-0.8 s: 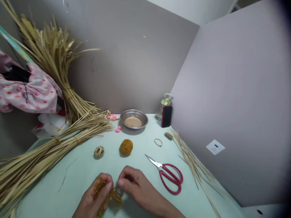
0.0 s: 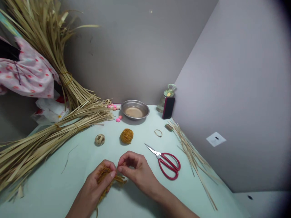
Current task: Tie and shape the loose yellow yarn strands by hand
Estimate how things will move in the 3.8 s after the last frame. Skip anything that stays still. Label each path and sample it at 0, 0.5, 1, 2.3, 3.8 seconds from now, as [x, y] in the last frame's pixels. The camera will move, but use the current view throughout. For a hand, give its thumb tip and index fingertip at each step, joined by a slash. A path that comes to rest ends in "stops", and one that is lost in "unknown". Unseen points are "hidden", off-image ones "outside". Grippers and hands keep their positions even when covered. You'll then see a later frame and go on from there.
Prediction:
left hand: [116, 168]/[115, 173] [118, 171]/[117, 176] [116, 167]/[115, 175] [112, 165]/[112, 173] [112, 163]/[113, 169]
right hand: [116, 169]/[119, 168] [115, 168]/[123, 177] [115, 171]/[117, 170] [115, 176]/[116, 173] [115, 168]/[117, 171]

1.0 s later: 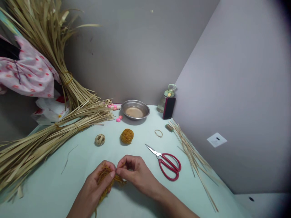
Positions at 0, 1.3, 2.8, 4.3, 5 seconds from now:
left hand: [116, 168]/[115, 176] [112, 166]/[112, 174] [112, 164]/[113, 170] [116, 169]/[116, 175] [117, 171]/[113, 180]
right hand: [115, 171]/[117, 171] [115, 176]/[116, 174] [115, 168]/[118, 172] [115, 174]/[117, 172] [117, 179]/[116, 177]

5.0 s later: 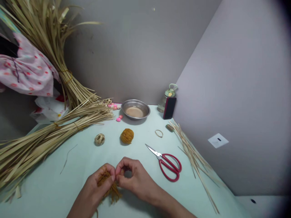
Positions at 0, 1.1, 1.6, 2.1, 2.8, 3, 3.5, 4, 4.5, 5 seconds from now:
bundle of yellow yarn strands: [110, 186] [110, 181] [109, 178] [106, 176] [106, 176] [105, 175] [107, 176] [104, 176] [104, 179] [108, 175]
left hand: [116, 171]/[113, 181] [113, 167]/[111, 177] [115, 170]/[114, 169] [114, 168]/[112, 168] [114, 167]/[112, 167] [114, 167]/[112, 167] [117, 171]/[116, 171] [113, 167]/[113, 162] [109, 162]/[108, 160] [104, 169]/[105, 166]
right hand: [117, 180]/[115, 177] [112, 177]/[117, 165] [114, 173]/[117, 157] [114, 174]/[116, 176] [116, 175]/[116, 175] [115, 178]/[116, 176] [118, 173]/[119, 169] [113, 178]/[116, 177] [108, 182]/[115, 176] [110, 179]/[115, 176]

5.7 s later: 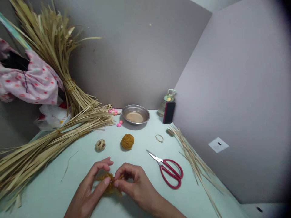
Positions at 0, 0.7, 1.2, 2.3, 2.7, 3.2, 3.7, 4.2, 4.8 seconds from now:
bundle of yellow yarn strands: [110, 183] [111, 184] [110, 181] [110, 173] [109, 185] [106, 183] [108, 181] [108, 187] [108, 187]
left hand: [108, 172]/[109, 173] [103, 166]/[102, 171] [117, 183]/[115, 172] [101, 174]/[104, 162] [115, 186]/[118, 163] [115, 175]/[116, 177] [109, 168]/[109, 172] [118, 179]/[118, 184] [116, 176]/[115, 181]
right hand: [113, 185]/[115, 184] [113, 182]/[118, 179] [114, 180]/[118, 175] [117, 171]/[122, 171] [110, 182]/[116, 182] [113, 175]/[117, 177] [112, 180]/[114, 177] [117, 172]/[123, 184] [115, 177]/[119, 176]

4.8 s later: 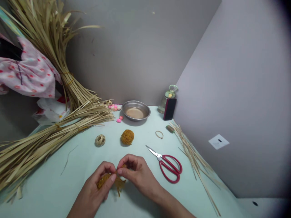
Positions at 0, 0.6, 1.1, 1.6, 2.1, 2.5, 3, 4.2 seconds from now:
left hand: [115, 170]/[115, 175] [112, 170]/[112, 180] [110, 165]/[112, 171] [116, 169]/[116, 176] [115, 168]/[115, 174] [115, 168]/[115, 174] [115, 167]/[115, 174] [116, 171]/[114, 179]
right hand: [115, 171]/[118, 170] [115, 180]/[116, 167] [115, 179]/[118, 163] [115, 173]/[120, 159] [115, 170]/[119, 159] [114, 170]/[120, 179] [116, 170]/[116, 176] [116, 180]/[117, 177]

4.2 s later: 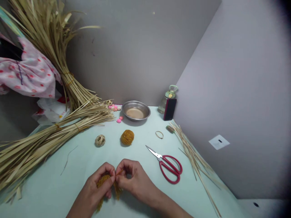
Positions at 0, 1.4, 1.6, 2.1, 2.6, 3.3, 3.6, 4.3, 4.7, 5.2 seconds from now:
left hand: [116, 172]/[114, 179] [111, 164]/[110, 171] [112, 166]/[112, 173] [115, 168]/[113, 177] [113, 167]/[113, 177] [114, 166]/[114, 176] [119, 174]/[119, 177] [114, 168]/[113, 170] [111, 165]/[111, 168] [116, 170]/[115, 174]
right hand: [115, 181]/[117, 178] [115, 171]/[118, 170] [119, 163]/[120, 164] [115, 168]/[120, 170] [120, 176]/[112, 176] [117, 173]/[116, 172] [116, 171]/[112, 177] [122, 170]/[119, 173] [118, 179]/[114, 178] [115, 168]/[121, 180]

